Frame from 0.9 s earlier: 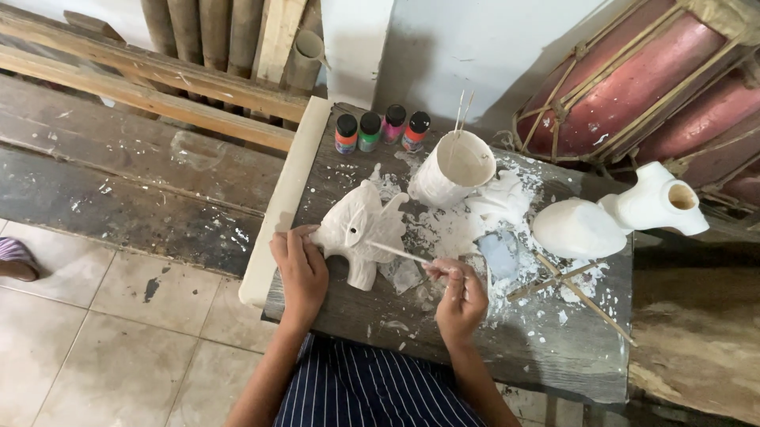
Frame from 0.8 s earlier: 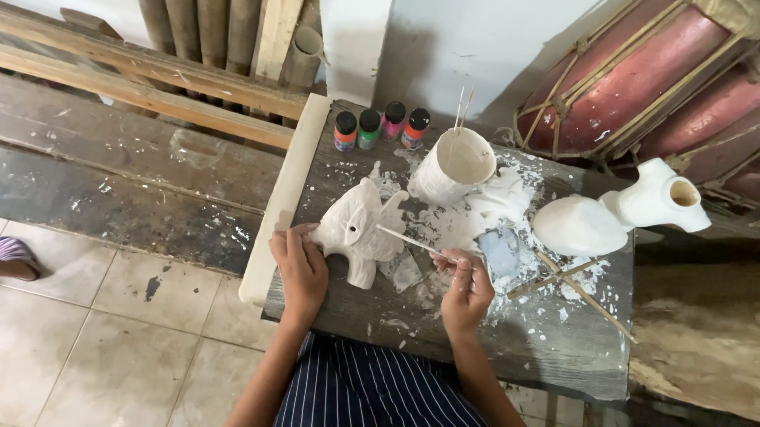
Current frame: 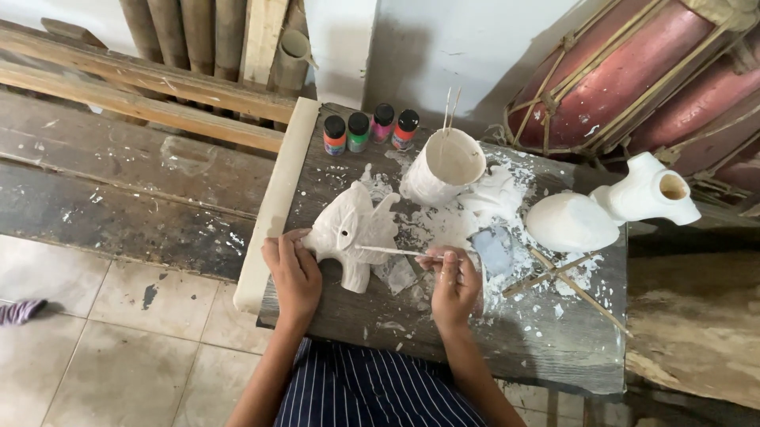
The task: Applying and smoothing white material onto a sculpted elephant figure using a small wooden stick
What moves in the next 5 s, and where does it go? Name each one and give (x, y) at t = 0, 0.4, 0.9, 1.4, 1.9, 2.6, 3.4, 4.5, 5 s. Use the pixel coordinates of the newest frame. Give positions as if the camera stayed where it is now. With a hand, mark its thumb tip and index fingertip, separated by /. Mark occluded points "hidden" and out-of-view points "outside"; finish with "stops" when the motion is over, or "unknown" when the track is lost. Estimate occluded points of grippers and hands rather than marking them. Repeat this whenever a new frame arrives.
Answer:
thin white-coated wooden stick: (395, 251) (400, 248) (402, 254) (403, 260) (412, 256) (421, 257) (424, 263) (426, 265) (412, 269)
right hand: (452, 253)/(432, 252) (455, 251)/(435, 250) (459, 258)/(440, 257) (459, 260)/(440, 263) (469, 257)/(449, 259) (476, 257)/(454, 263) (477, 267)/(452, 268) (480, 272)/(455, 273) (465, 273)/(443, 275)

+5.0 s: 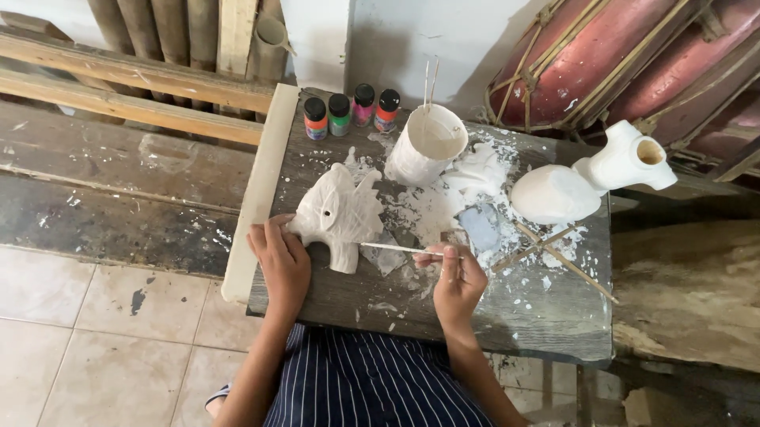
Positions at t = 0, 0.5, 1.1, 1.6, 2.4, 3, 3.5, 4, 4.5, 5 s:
thin white-coated wooden stick: (400, 248) (385, 264) (377, 269) (382, 249) (386, 255) (383, 251) (376, 248) (372, 262) (400, 228) (409, 218)
right hand: (453, 248)/(431, 253) (425, 253)/(409, 261) (415, 262)/(401, 265) (423, 251)/(407, 254) (432, 247)/(412, 253) (433, 253)/(412, 254) (418, 253)/(402, 253) (409, 258)/(394, 261) (460, 234)/(435, 235) (461, 230)/(440, 226)

